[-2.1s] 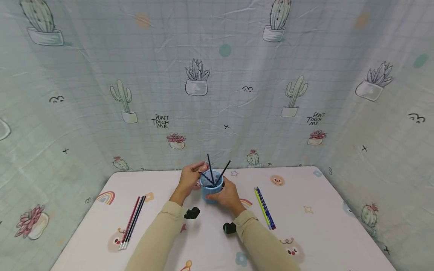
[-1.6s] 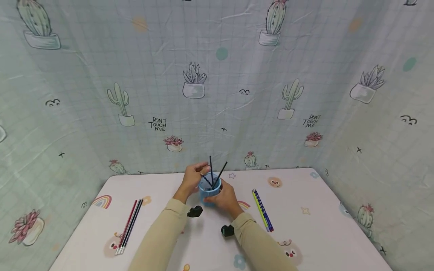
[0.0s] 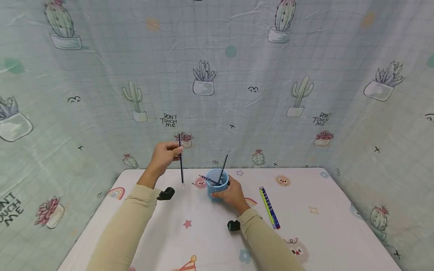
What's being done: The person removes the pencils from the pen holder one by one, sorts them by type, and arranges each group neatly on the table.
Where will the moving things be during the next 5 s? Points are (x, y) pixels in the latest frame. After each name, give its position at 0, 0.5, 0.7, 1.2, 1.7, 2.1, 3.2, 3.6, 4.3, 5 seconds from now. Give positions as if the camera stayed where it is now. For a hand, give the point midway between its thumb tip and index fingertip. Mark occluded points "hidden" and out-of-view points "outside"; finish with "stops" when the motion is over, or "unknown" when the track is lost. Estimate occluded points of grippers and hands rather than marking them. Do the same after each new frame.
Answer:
blue and black striped pencil: (181, 160) (164, 177) (158, 183) (151, 193) (148, 201) (146, 205) (144, 211) stops
left hand: (180, 147) (165, 163) (160, 170) (154, 182) (151, 191) (149, 195) (148, 199) (162, 188) (195, 180) (211, 178)

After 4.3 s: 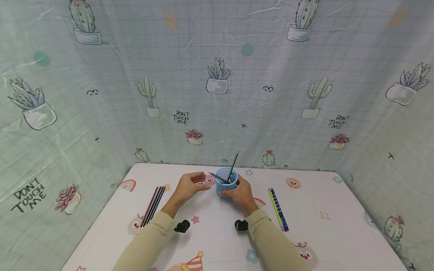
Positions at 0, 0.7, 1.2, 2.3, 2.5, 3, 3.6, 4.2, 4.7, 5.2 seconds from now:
blue dotted pencil: (219, 178) (219, 178) (219, 178) (219, 178) (219, 178) (221, 180) (224, 178) (243, 156) (265, 156) (279, 168)
left hand: (206, 179) (222, 178) stops
right hand: (224, 184) (224, 183) (224, 184) (239, 171) (235, 171) (216, 184) (220, 173) (241, 144) (263, 140) (275, 149)

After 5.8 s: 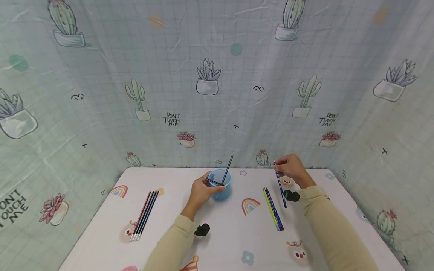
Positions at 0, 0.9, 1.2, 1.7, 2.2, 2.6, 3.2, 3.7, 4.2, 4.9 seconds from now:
blue dotted pencil: (280, 184) (280, 202) (279, 204) (278, 207) stops
left hand: (218, 179) (219, 179) (218, 179) (218, 179) (218, 179) (218, 179) (218, 180) (218, 179) (218, 179) (223, 156)
right hand: (273, 165) (272, 186) (272, 188) (270, 191) (270, 192) (269, 190) (253, 184) (224, 186) (220, 185) (219, 185)

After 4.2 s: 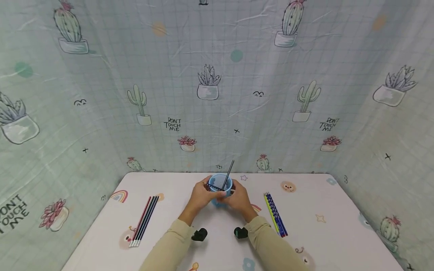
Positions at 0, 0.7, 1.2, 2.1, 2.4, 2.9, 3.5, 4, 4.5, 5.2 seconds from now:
black striped pencil: (228, 175) (228, 175) (233, 169) (218, 158) (205, 158) (179, 168) (160, 192) (155, 206) (152, 214) (149, 219)
left hand: (219, 183) (223, 161) (232, 171) (218, 145) (204, 145) (180, 154) (163, 179) (158, 195) (155, 202) (153, 206)

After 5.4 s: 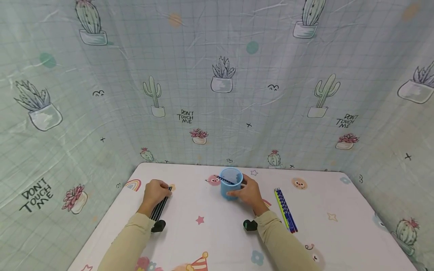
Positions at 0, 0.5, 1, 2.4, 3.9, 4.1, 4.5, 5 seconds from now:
blue dotted pencil: (225, 180) (225, 180) (225, 180) (225, 180) (229, 177) (233, 169) (250, 155) (272, 164)
left hand: (167, 192) (185, 183) (211, 179) (228, 177) stops
right hand: (231, 184) (231, 184) (231, 184) (238, 179) (219, 168) (227, 157) (248, 140) (268, 148)

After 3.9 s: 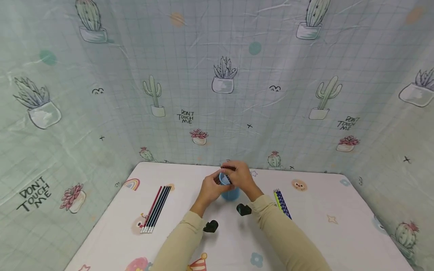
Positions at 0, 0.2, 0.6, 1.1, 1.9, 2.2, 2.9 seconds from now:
blue dotted pencil: (229, 178) (233, 170) (251, 156) (272, 166) (290, 192) (292, 202) (292, 208)
right hand: (219, 168) (227, 158) (248, 141) (268, 149) (284, 175) (284, 185) (284, 193)

